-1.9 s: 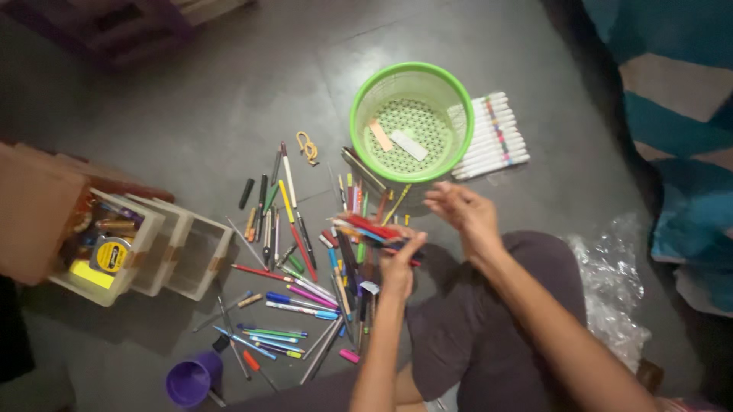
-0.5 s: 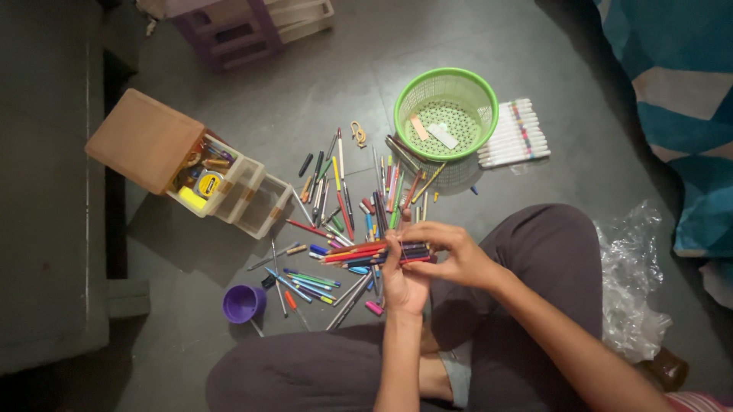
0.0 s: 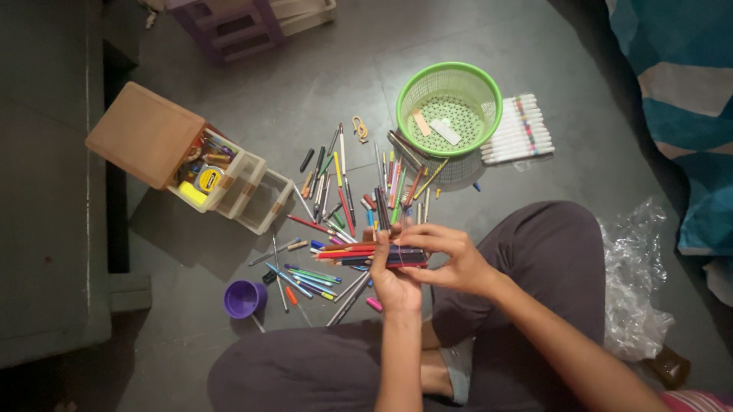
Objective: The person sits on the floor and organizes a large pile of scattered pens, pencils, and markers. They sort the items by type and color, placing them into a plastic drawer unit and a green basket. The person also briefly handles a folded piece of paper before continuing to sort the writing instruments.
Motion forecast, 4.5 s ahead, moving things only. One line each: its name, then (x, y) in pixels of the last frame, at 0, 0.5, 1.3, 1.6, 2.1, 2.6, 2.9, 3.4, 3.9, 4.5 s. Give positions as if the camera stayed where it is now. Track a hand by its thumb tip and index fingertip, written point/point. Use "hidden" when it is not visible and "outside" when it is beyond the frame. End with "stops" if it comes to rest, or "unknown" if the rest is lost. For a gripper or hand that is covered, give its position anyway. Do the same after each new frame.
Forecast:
bundle of colored pencils: (373, 255) (373, 263) (385, 272) (392, 276) (425, 300) (386, 301) (378, 295) (369, 288) (371, 276) (370, 259)
thin rubber band: (401, 255) (417, 280) (431, 270) (432, 286) (431, 331) (418, 307) (416, 298) (402, 288) (399, 276) (401, 273)
left hand: (379, 240)/(375, 232) (358, 246)/(371, 259) (406, 279)/(394, 279) (406, 283)/(397, 281) (443, 312)/(429, 310) (413, 302)/(399, 299) (405, 288)/(389, 285) (384, 270)/(374, 277) (373, 264)/(375, 263) (391, 244)/(387, 244)
right hand: (411, 272)/(401, 240) (426, 296)/(409, 247) (463, 259)/(466, 247) (463, 285)/(487, 271) (486, 344)/(489, 340) (468, 309)/(453, 275) (452, 304)/(454, 290) (402, 316)/(399, 274) (394, 294)/(402, 259) (410, 289)/(409, 263)

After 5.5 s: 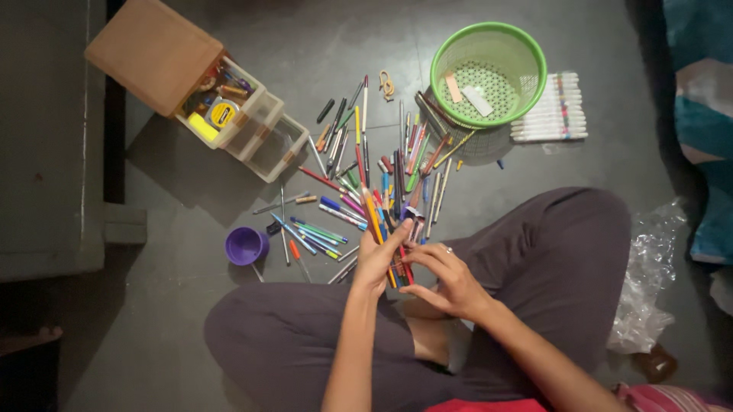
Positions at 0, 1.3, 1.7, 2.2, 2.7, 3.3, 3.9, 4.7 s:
bundle of colored pencils: (387, 238) (402, 248) (411, 244) (414, 245) (414, 240) (485, 200) (497, 171) (482, 184)
thin rubber band: (399, 265) (409, 278) (419, 268) (423, 271) (422, 267) hidden hidden hidden
left hand: (406, 225)/(399, 218) (386, 233)/(416, 250) (397, 228)/(424, 230) (399, 227)/(426, 232) (378, 237)/(421, 231) (437, 222)/(445, 213) (493, 179)/(482, 159) (482, 184)/(475, 170)
right hand: (407, 292)/(409, 259) (424, 299)/(411, 243) (423, 300)/(417, 234) (425, 299)/(420, 239) (439, 303)/(433, 229) (483, 199)/(480, 196) (490, 171)/(496, 157) (474, 190)/(487, 167)

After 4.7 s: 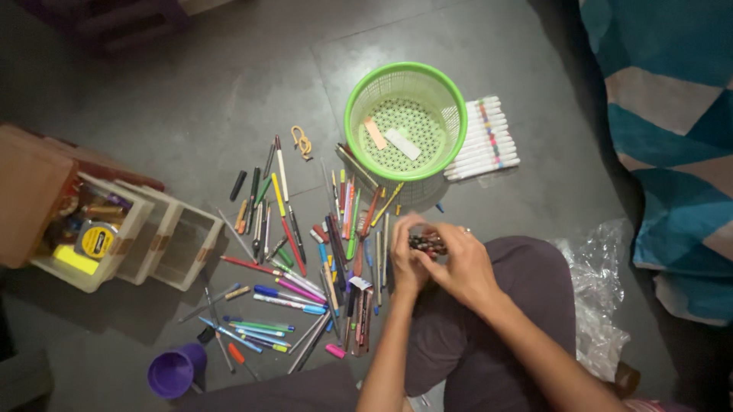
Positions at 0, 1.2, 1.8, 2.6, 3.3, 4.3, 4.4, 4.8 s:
bundle of colored pencils: (427, 244) (421, 251) (417, 250) (411, 245) (416, 243) (411, 279) (413, 284) (402, 306)
thin rubber band: hidden hidden hidden hidden hidden (385, 306) (386, 312) (377, 340)
left hand: (428, 238)/(418, 224) (426, 248)/(418, 232) (423, 237)/(421, 234) (424, 239)/(414, 236) (431, 240)/(416, 233) (361, 291)/(379, 273) (356, 300)/(373, 276) (329, 306)/(353, 272)
right hand: (420, 256)/(429, 228) (419, 263)/(421, 239) (413, 254)/(413, 243) (420, 255)/(417, 249) (422, 253)/(422, 237) (395, 265)/(400, 254) (393, 268)/(404, 274) (387, 292)/(392, 295)

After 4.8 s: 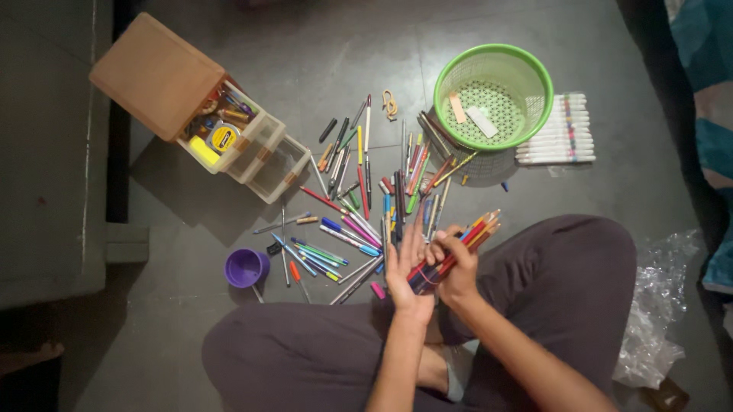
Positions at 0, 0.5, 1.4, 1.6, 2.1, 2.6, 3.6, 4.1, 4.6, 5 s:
bundle of colored pencils: (455, 252) (357, 251) (283, 235) (293, 228) (311, 212) (317, 179) (303, 179) (287, 210) (290, 201) (287, 149)
orange plastic drawer unit: (158, 77) (158, 77) (158, 77) (158, 77) (158, 77) (158, 77) (158, 77) (158, 77) (143, 84) (157, 83)
translucent drawer with tape measure and stationery: (221, 127) (221, 127) (221, 127) (221, 127) (221, 127) (223, 128) (209, 110) (215, 113) stops
left hand: (388, 248)/(413, 226) (389, 261)/(371, 255) (307, 237)/(300, 237) (329, 245)/(314, 235) (337, 254)/(314, 229) (249, 159)/(232, 146) (215, 130)/(172, 98) (239, 120)/(201, 75) (233, 104)/(206, 59) (183, 191)/(184, 184)
right hand: (444, 237)/(448, 241) (368, 182)/(376, 184) (368, 195)/(380, 198) (353, 195)/(362, 190) (329, 241)/(322, 206) (338, 188)/(338, 173) (331, 191)/(326, 179) (273, 193)/(257, 156) (297, 173)/(288, 156) (303, 159)/(308, 149)

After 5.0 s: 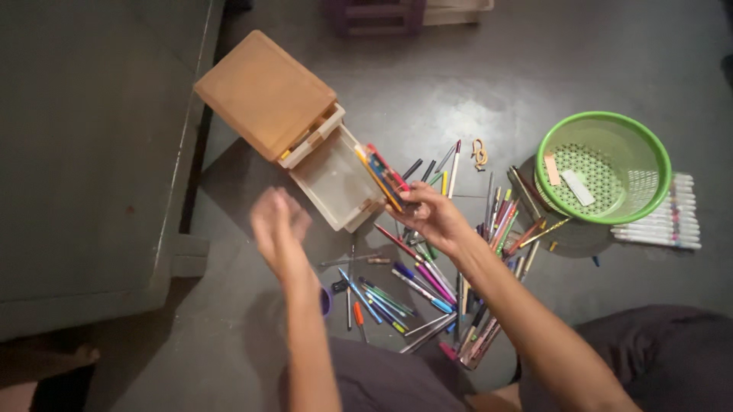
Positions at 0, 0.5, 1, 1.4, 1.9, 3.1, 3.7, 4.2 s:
bundle of colored pencils: (387, 180) (343, 194) (294, 227) (343, 227) (333, 234) (326, 226) (317, 266) (324, 261)
thin rubber band: hidden (354, 205) (358, 231) (361, 252) hidden hidden (338, 258) (345, 258)
small dark-handled paintbrush: hidden hidden hidden (484, 257) (485, 254) (375, 166) (302, 170) (320, 192)
left hand: (283, 208)/(280, 199) (276, 227)/(281, 219) (312, 218)/(301, 213) (362, 216)/(347, 212) (350, 220)/(337, 217) (333, 208)/(325, 213) (310, 248)/(311, 252) (320, 244)/(321, 238)
right hand: (406, 194)/(405, 183) (365, 211)/(363, 185) (415, 192)/(410, 183) (559, 235)/(560, 227) (506, 275)/(502, 268) (373, 152)/(376, 150) (335, 148)/(331, 154) (326, 194)/(321, 186)

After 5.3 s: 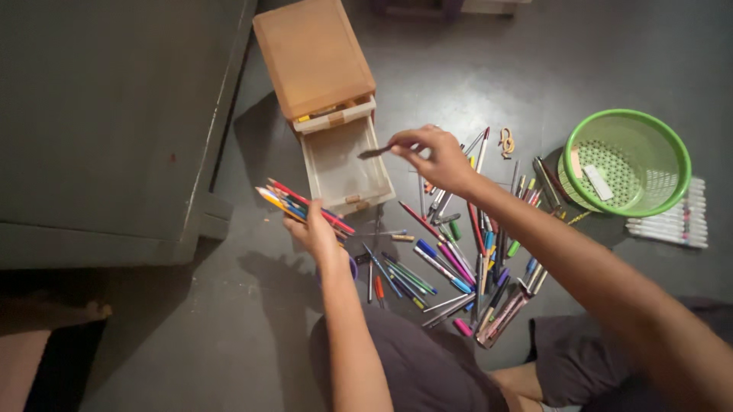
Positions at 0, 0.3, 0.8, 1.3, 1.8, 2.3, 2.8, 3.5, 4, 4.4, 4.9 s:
bundle of colored pencils: (306, 209) (320, 216) (323, 221) (325, 231) (326, 229) (324, 237) (335, 195) (323, 164) (310, 178) (324, 178) (335, 182)
small dark-handled paintbrush: (383, 150) (373, 131) (362, 134) (368, 138) (356, 158) (331, 165) (447, 121) (446, 174) (399, 171) (395, 160) (399, 163)
left hand: (318, 201)/(298, 200) (330, 204)/(309, 204) (327, 205)/(317, 205) (324, 214)/(319, 214) (324, 216)/(322, 214) (323, 224)/(315, 225) (347, 200)/(329, 184) (328, 173)/(307, 158) (318, 180)/(296, 189) (323, 190)/(311, 190) (321, 185)/(331, 195)
right hand: (395, 152)/(391, 142) (371, 145)/(368, 132) (357, 145)/(356, 134) (367, 155)/(365, 142) (359, 146)/(369, 144) (356, 138)/(352, 151) (475, 126)/(471, 127) (476, 178)/(462, 182) (395, 194)/(403, 188) (405, 181)/(400, 172) (343, 187)/(347, 177)

